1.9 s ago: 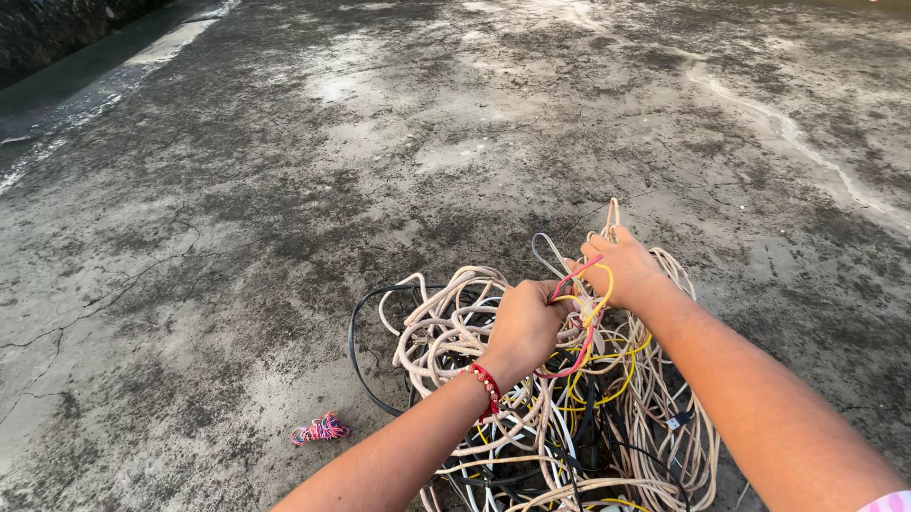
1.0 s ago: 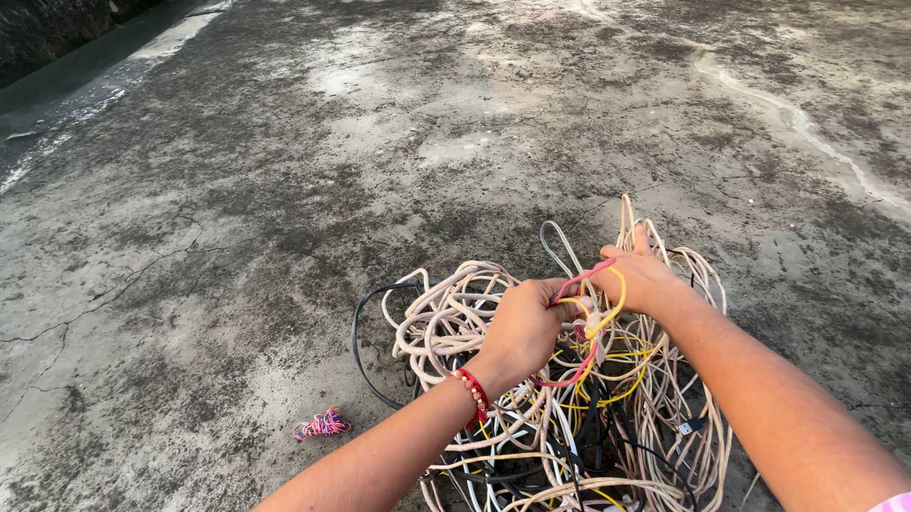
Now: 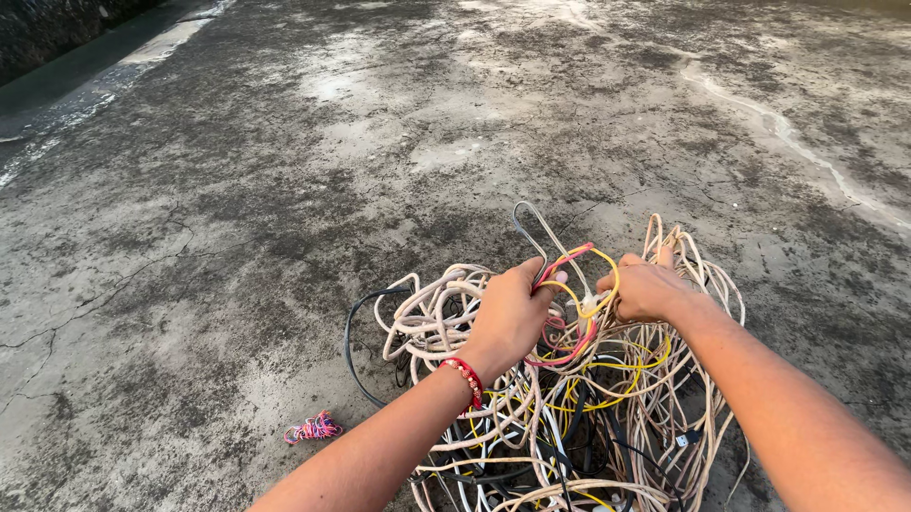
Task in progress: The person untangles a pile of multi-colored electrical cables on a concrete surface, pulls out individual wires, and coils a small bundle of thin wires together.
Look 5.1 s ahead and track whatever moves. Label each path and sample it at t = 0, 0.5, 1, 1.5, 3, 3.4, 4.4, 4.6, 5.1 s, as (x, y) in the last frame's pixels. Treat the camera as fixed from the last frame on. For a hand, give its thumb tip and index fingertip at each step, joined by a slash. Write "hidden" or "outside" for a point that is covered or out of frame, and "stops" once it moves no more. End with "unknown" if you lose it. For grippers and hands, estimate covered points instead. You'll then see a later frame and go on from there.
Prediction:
tangled pile of beige, black and white cables: (567, 384) (571, 387) (571, 390) (571, 393) (542, 416) stops
red and yellow wire with grey end: (585, 304) (579, 303) (581, 306) (584, 314) (546, 300) (513, 316) (521, 368) (453, 425) (433, 412)
left hand: (559, 280)/(544, 287) (565, 285)/(553, 296) (565, 273)/(571, 284) (568, 280)/(578, 290) (551, 256)/(565, 265) (532, 267)/(545, 290) (417, 361)/(422, 364) (400, 361)/(391, 367) (411, 360)/(396, 367)
right hand: (621, 312)/(600, 297) (645, 315)/(594, 312) (618, 341)/(604, 321) (623, 326)/(597, 319) (566, 324)/(544, 265) (546, 357)/(513, 294) (534, 398)/(518, 390) (506, 440)/(485, 430) (472, 425)/(469, 363)

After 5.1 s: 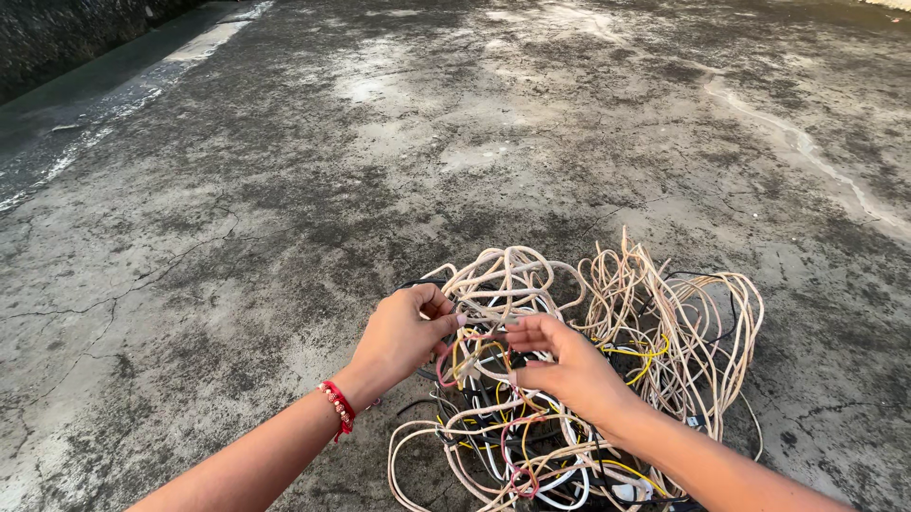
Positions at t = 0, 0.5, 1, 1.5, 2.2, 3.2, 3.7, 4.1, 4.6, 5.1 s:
red and yellow wire with grey end: (480, 364) (491, 369) (509, 381) (526, 394) (501, 384) (473, 356) (508, 368) (481, 334) (426, 296) (418, 306)
left hand: (462, 318)/(448, 324) (475, 334)/(469, 333) (459, 335)/(436, 361) (509, 393)/(499, 355) (487, 371)/(478, 376) (425, 304)/(433, 332) (536, 354)/(539, 367) (481, 269)/(494, 292) (367, 225)/(381, 238) (327, 222)/(343, 236)
right hand: (514, 377)/(510, 327) (510, 330)/(498, 312) (585, 286)/(573, 281) (555, 276)/(550, 264) (579, 266)/(565, 259) (577, 269)/(574, 270) (554, 202)/(534, 215) (515, 350)/(488, 350) (499, 344)/(498, 365) (500, 374)/(482, 373)

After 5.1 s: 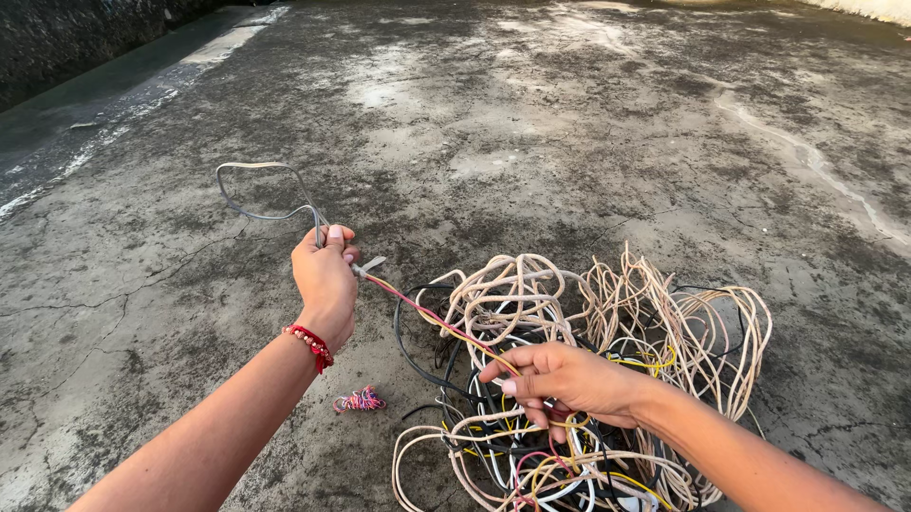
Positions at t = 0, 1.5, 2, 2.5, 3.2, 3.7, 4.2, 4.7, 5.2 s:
red and yellow wire with grey end: (424, 313) (497, 356) (463, 314) (442, 305) (421, 325) (493, 366) (512, 359) (493, 345) (455, 345)
left hand: (335, 226)/(351, 240) (514, 378)/(497, 389) (459, 343)/(449, 354) (371, 307)/(384, 318) (347, 326)/(355, 323) (517, 405)/(500, 333) (485, 350)/(489, 356) (459, 364)/(466, 365) (350, 358)/(351, 361)
right hand: (506, 383)/(487, 382) (514, 383)/(507, 393) (515, 363)/(528, 389) (549, 360)/(558, 382) (568, 373)/(574, 386) (520, 391)/(525, 404) (577, 316)/(570, 301) (542, 370)/(545, 342) (594, 354)/(603, 336)

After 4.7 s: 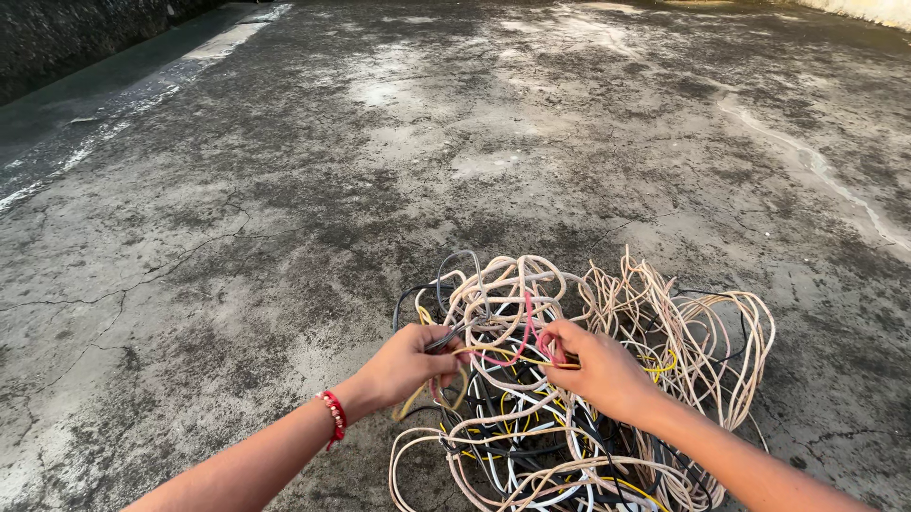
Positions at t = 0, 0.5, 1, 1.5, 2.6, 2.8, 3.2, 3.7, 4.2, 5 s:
red and yellow wire with grey end: (498, 354) (457, 353) (427, 341) (406, 375) (373, 470) (370, 508) outside outside stops
left hand: (459, 365)/(466, 365) (350, 358)/(351, 361) (327, 356)/(331, 348) (326, 338)/(323, 347) (356, 457)/(346, 418) (363, 482)/(361, 438) (370, 488)/(366, 439) (357, 483)/(352, 423) (346, 425)/(344, 395) (361, 404)/(366, 398)
right hand: (542, 372)/(545, 343) (595, 355)/(603, 337) (588, 362)/(597, 338) (536, 392)/(547, 383) (408, 502)/(424, 489) outside/(426, 482) outside/(441, 459) (417, 510)/(398, 431) (415, 442)/(404, 401) (392, 417)/(393, 390)

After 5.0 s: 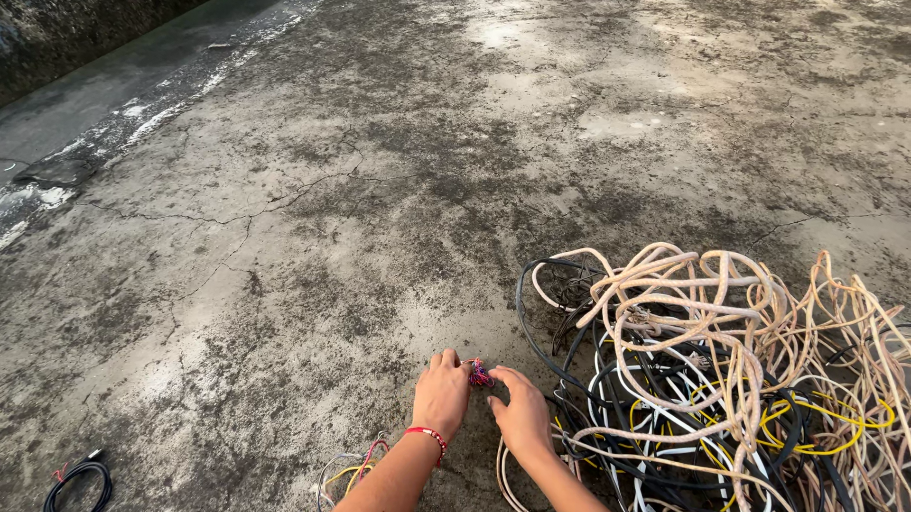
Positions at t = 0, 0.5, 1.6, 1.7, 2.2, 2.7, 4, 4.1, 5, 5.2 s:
small bundle of thin pink multicolored wires: (480, 375) (480, 374) (512, 368) (522, 361) (521, 335) (514, 322) (551, 311) (554, 312) (524, 375) (525, 376)
left hand: (462, 382)/(466, 376) (471, 374)/(474, 350) (433, 368)/(437, 363) (420, 372)/(423, 371) (393, 391)/(392, 384) (481, 403)/(489, 406) (489, 395)/(494, 386) (489, 394)/(493, 388) (482, 370)/(494, 379) (485, 369)/(493, 381)
right hand: (491, 400)/(494, 373) (486, 401)/(501, 362) (507, 375)/(501, 358) (519, 370)/(510, 354) (519, 342)/(507, 323) (510, 331)/(493, 312) (539, 306)/(530, 292) (536, 314)/(532, 303) (508, 385)/(516, 380) (510, 387)/(515, 380)

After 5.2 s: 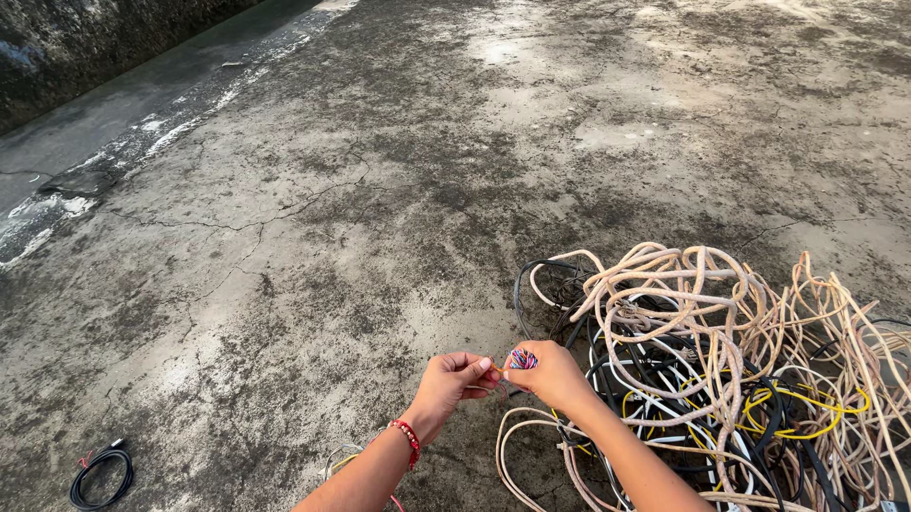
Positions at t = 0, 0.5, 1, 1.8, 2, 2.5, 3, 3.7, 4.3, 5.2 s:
small bundle of thin pink multicolored wires: (522, 360) (517, 360) (529, 352) (528, 354) (529, 353) (529, 353) (531, 351) (535, 349) (553, 345) (534, 323)
left hand: (485, 358)/(493, 369) (487, 359)/(495, 370) (488, 356)/(493, 371) (498, 367)/(501, 358) (494, 361)/(491, 359) (499, 362)/(496, 348) (498, 362)/(499, 353) (473, 354)/(478, 362) (411, 331)/(417, 340) (505, 351)/(508, 354)
right hand: (509, 375)/(514, 369) (499, 372)/(507, 367) (511, 362)/(512, 364) (513, 358)/(515, 362) (514, 360)/(517, 363) (517, 356)/(519, 360) (519, 356)/(523, 360) (518, 354)/(522, 356) (524, 350)/(542, 359) (506, 326)/(520, 342)

